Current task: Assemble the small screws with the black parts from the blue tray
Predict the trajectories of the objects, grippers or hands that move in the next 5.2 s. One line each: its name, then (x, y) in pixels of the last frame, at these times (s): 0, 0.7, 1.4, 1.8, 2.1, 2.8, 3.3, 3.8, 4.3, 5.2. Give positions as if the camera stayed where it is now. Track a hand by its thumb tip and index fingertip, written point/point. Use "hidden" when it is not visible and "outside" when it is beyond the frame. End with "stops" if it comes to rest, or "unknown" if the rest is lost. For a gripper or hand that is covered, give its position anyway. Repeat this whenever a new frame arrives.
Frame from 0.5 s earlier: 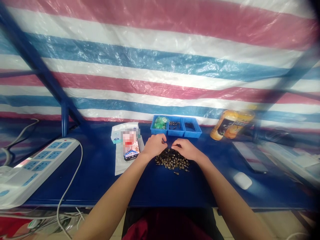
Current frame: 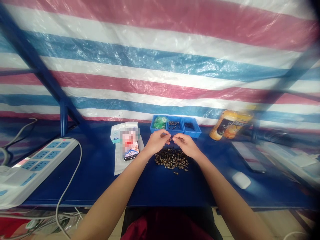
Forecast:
left hand: (171, 136)/(170, 138) (170, 145)/(171, 145) (172, 138)/(170, 144) (172, 139)/(175, 140) (174, 138)/(176, 140) (172, 138)/(173, 140) (171, 144)/(170, 144) (167, 145)/(170, 147) (168, 144)/(170, 146) (169, 143)/(170, 144)
right hand: (173, 138)/(173, 142) (177, 141)/(175, 141) (174, 141)/(172, 141) (172, 141)/(172, 140) (174, 139)/(173, 137) (183, 131)/(185, 128) (185, 135)/(186, 128) (178, 143)/(174, 142) (174, 149)/(171, 150) (175, 147)/(172, 149)

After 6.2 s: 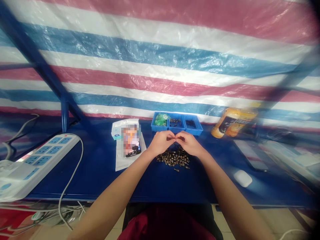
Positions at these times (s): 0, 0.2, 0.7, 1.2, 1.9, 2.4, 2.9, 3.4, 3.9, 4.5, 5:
small dark screw: (175, 137) (174, 136) (172, 134) (174, 133) (181, 130) (174, 133) (180, 132) hidden hidden hidden hidden
left hand: (176, 140)/(176, 140) (174, 139)/(175, 138) (171, 136)/(173, 135) (169, 133)/(174, 132) (171, 134)/(174, 132) (173, 133)/(174, 132) (174, 134)/(174, 135) (172, 133)/(174, 136) (172, 145)/(174, 144) (172, 146)/(173, 146) (174, 138)/(176, 133)
right hand: (177, 140)/(174, 141) (176, 139)/(172, 138) (179, 138)/(173, 137) (178, 134)/(179, 137) (181, 131)/(181, 129) (175, 136)/(174, 137) (181, 129)/(181, 134) (193, 124)/(193, 127) (176, 144)/(177, 144) (179, 135)/(176, 133) (176, 136)/(176, 137)

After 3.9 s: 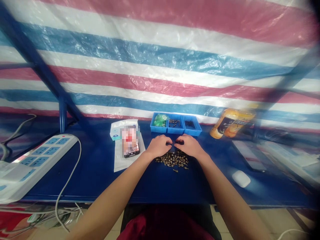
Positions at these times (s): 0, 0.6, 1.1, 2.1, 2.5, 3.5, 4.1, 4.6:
left hand: (171, 146)/(173, 145) (171, 147)/(172, 147) (173, 139)/(175, 133) (174, 143)/(174, 141) (171, 145)/(172, 146) (175, 133)/(172, 135) stops
right hand: (175, 145)/(176, 144) (178, 135)/(175, 134) (175, 136)/(175, 137) (185, 129)/(187, 129) (177, 137)/(175, 136) (173, 137)/(174, 137) stops

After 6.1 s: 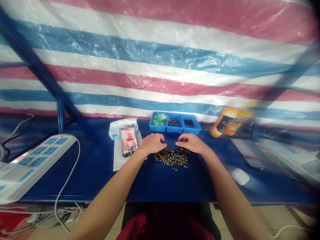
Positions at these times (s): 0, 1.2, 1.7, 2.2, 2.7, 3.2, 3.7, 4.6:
left hand: (166, 145)/(164, 143) (167, 146)/(167, 147) (169, 145)/(167, 146) (168, 142)/(167, 145) (171, 132)/(171, 134) (172, 130)/(171, 134) (169, 135)/(171, 136) (173, 139)/(173, 138)
right hand: (177, 144)/(179, 143) (179, 135)/(175, 136) (180, 131)/(185, 138) unknown

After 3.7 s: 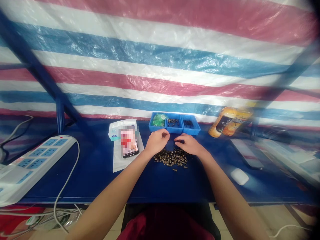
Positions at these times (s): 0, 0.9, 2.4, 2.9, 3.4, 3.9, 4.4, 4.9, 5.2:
left hand: (169, 136)/(170, 137) (172, 139)/(173, 139) (175, 141)/(176, 140) (175, 137)/(176, 140) (172, 138)/(172, 140) (173, 140)/(173, 141) (170, 141)/(169, 140) (168, 143)/(169, 142) (169, 140)/(170, 142)
right hand: (176, 143)/(174, 142) (177, 143)/(174, 144) (175, 135)/(176, 137) (174, 135)/(174, 136) (183, 126)/(185, 132) (174, 137)/(175, 140) (185, 128)/(188, 126) (177, 136)/(175, 135) (173, 142)/(170, 144)

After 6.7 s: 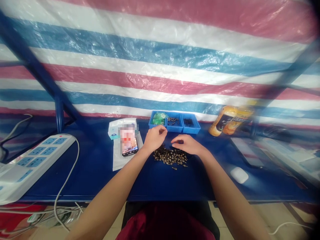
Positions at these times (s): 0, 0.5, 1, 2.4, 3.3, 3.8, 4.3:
small dark screw: hidden hidden (173, 134) (173, 133) (182, 128) (182, 127) hidden
left hand: (166, 131)/(167, 133) (167, 132)/(168, 133) (173, 133)/(172, 136) (173, 135)/(173, 138) stops
right hand: (173, 145)/(171, 144) (170, 148)/(169, 150) (175, 137)/(173, 139) (176, 134)/(175, 132) (182, 128)/(186, 135) (183, 127)/(184, 130) unknown

